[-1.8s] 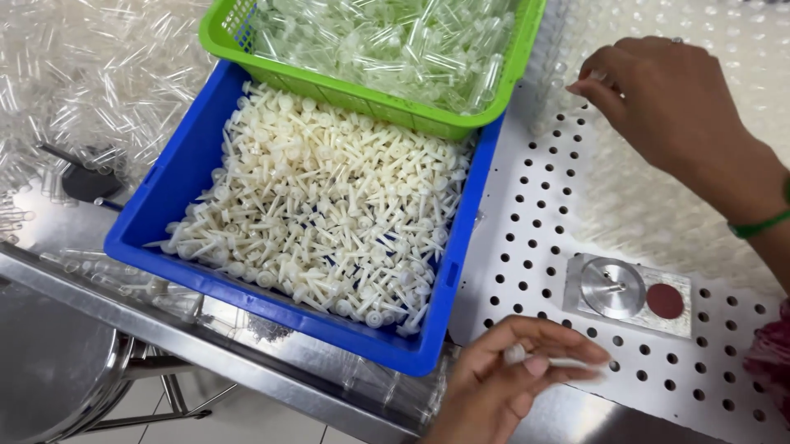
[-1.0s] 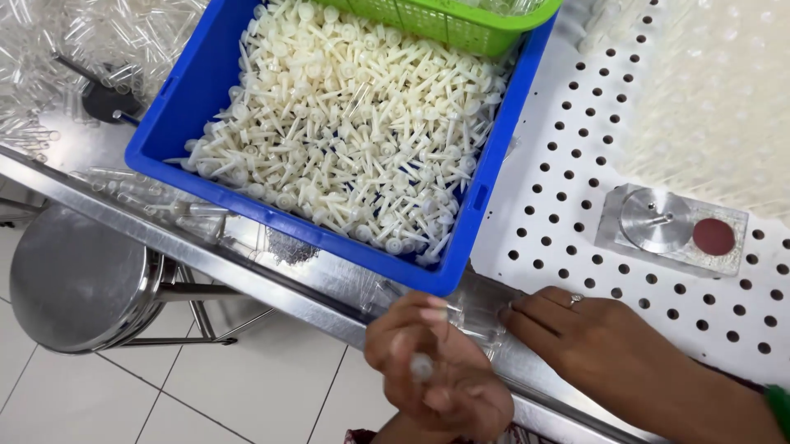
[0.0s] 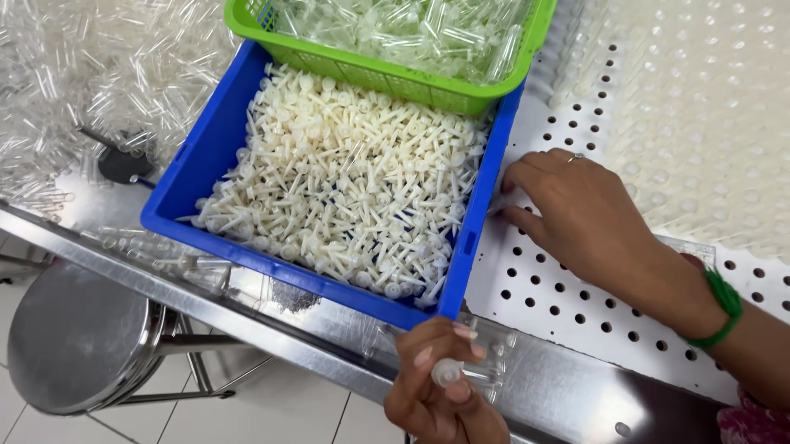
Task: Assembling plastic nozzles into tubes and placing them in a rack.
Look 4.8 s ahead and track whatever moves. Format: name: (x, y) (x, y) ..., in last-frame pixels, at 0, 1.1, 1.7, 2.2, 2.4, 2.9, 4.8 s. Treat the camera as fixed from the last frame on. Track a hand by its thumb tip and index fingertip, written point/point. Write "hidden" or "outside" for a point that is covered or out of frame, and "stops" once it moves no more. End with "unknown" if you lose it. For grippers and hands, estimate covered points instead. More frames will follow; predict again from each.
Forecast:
white plastic nozzle: (447, 372) (500, 370) (486, 357) (714, 381) (734, 260) (711, 262) hidden
clear plastic tube: (497, 212) (516, 229) (583, 306) stops
left hand: (455, 381)/(424, 349) (513, 379)/(498, 354) (500, 361)/(480, 346) (582, 373)/(565, 340) (601, 348)/(607, 324) (581, 329)/(581, 320) unknown
right hand: (503, 218)/(509, 194) (503, 208)/(509, 187) (547, 254)/(540, 224) (675, 370)/(673, 342) (722, 289)/(722, 255) (695, 285)/(691, 261) (709, 295)/(708, 261)

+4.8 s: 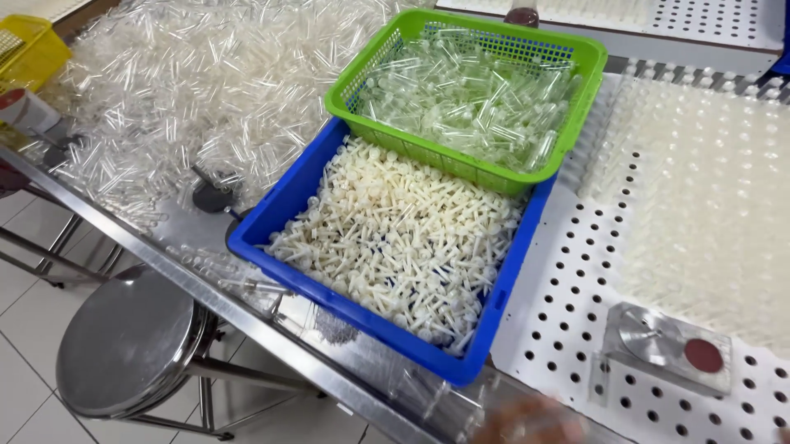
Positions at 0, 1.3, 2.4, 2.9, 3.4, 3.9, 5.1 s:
white plastic nozzle: hidden hidden hidden hidden (632, 415) (604, 433) outside
small bunch of clear tubes: (438, 401) (438, 401) (438, 401) (438, 401) (438, 401) (438, 401) outside
right hand: (715, 407)/(712, 370) outside outside outside/(600, 398) (615, 424)/(626, 405) outside/(599, 405) outside

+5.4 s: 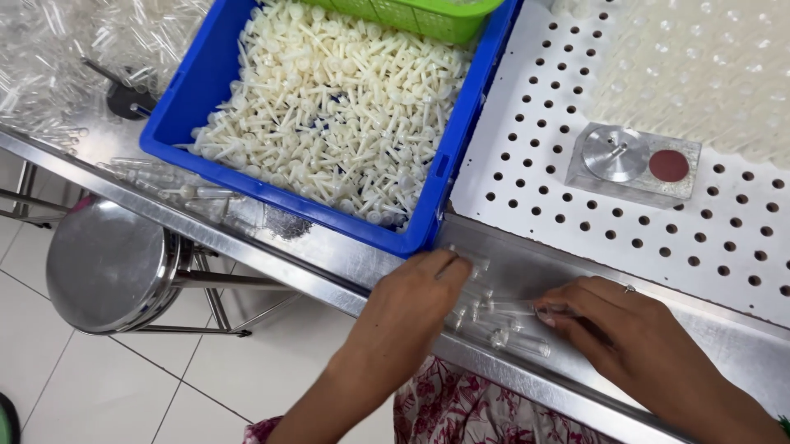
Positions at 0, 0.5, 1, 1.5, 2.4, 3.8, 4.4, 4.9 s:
white plastic nozzle: (558, 313) (549, 294) (558, 300) (553, 303) hidden hidden (567, 340) hidden
small bunch of clear tubes: (496, 323) (484, 326) (484, 326) (484, 326) (484, 326) (505, 331) (471, 307) (515, 310)
left hand: (425, 307)/(463, 271) (432, 301)/(467, 276) (309, 216)/(337, 195) (451, 291)/(470, 283) (294, 265)/(315, 239) (467, 340)/(478, 335) (367, 309)/(374, 295) (479, 325)/(489, 281)
right hand: (552, 330)/(542, 309) (550, 324)/(540, 291) (551, 318)/(543, 295) (551, 323)/(541, 301) (525, 327)/(510, 293) (536, 361)/(544, 335) (554, 357)/(560, 332) (617, 379)/(617, 340)

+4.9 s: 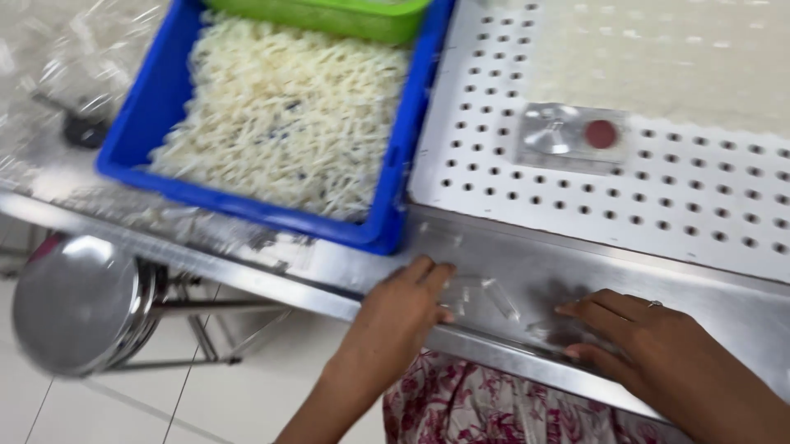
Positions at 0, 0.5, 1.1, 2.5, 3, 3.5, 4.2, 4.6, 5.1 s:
white plastic nozzle: hidden hidden outside hidden (668, 290) hidden hidden hidden hidden
small bunch of clear tubes: (481, 300) (547, 326) (654, 324) (774, 306) stops
left hand: (444, 315)/(450, 272) (500, 333)/(492, 260) (607, 347)/(609, 292) (325, 259)/(315, 251) (383, 156)/(373, 129) (357, 51)/outside (392, 36)/outside (383, 12)/outside outside
right hand: (580, 353)/(578, 317) outside outside unknown

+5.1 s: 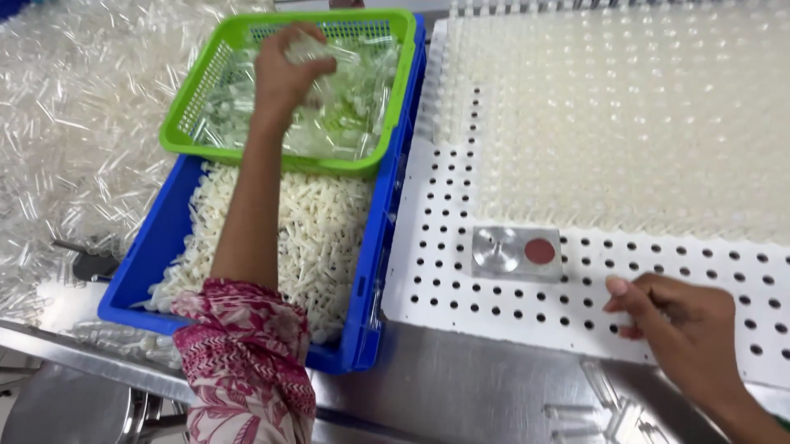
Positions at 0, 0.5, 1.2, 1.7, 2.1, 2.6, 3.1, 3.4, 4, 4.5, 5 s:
white plastic nozzle: hidden (663, 319) (649, 374) hidden hidden hidden hidden hidden (647, 314) (650, 320) (646, 320)
handful of clear tubes: (315, 68) (365, 144) (605, 409) (582, 417) stops
handful of clear tubes: hidden hidden hidden hidden hidden (365, 95) (316, 75) (346, 91) (580, 388) (551, 395) (551, 395)
left hand: (333, 70)/(321, 47) (402, 153)/(400, 122) outside/(645, 421) outside/(640, 430) (361, 167)/(350, 129) (366, 131)/(379, 64) (333, 86)/(326, 71) (365, 65)/(367, 52) (562, 429)/(602, 422) (313, 249)/(292, 207) (331, 283)/(285, 219)
right hand: (615, 289)/(612, 309) (736, 287)/(671, 310) (705, 396)/(651, 387) (734, 408)/(656, 391) unknown

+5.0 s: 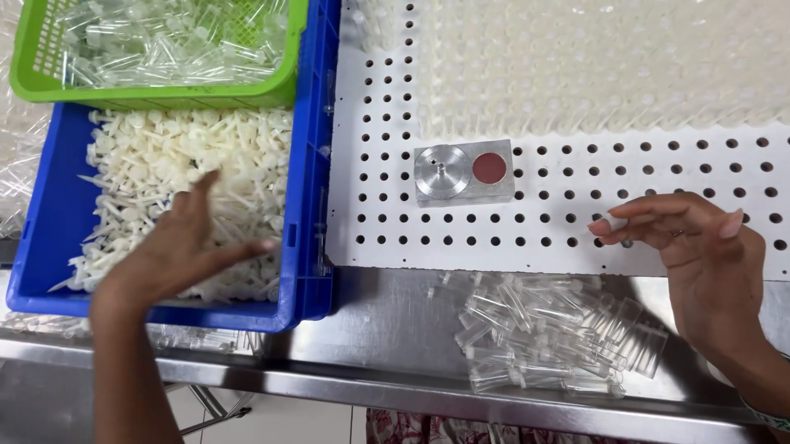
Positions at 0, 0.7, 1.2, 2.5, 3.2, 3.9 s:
white plastic nozzle: (615, 222) (612, 223) (610, 229) (634, 213) (636, 216) hidden
handful of white nozzles: (241, 228) (255, 225) (225, 238) (390, 311) stops
handful of white nozzles: hidden hidden hidden (198, 231) (214, 223) (229, 272)
left hand: (263, 240)/(199, 175) (278, 248)/(268, 197) (269, 256)/(263, 199) (294, 276)/(284, 214) (237, 251)/(217, 202) (253, 278)/(264, 246)
right hand: (726, 222)/(625, 218) (715, 215)/(623, 215) (694, 206)/(619, 216) (661, 206)/(632, 215) (665, 208)/(638, 217) (638, 253)/(634, 243)

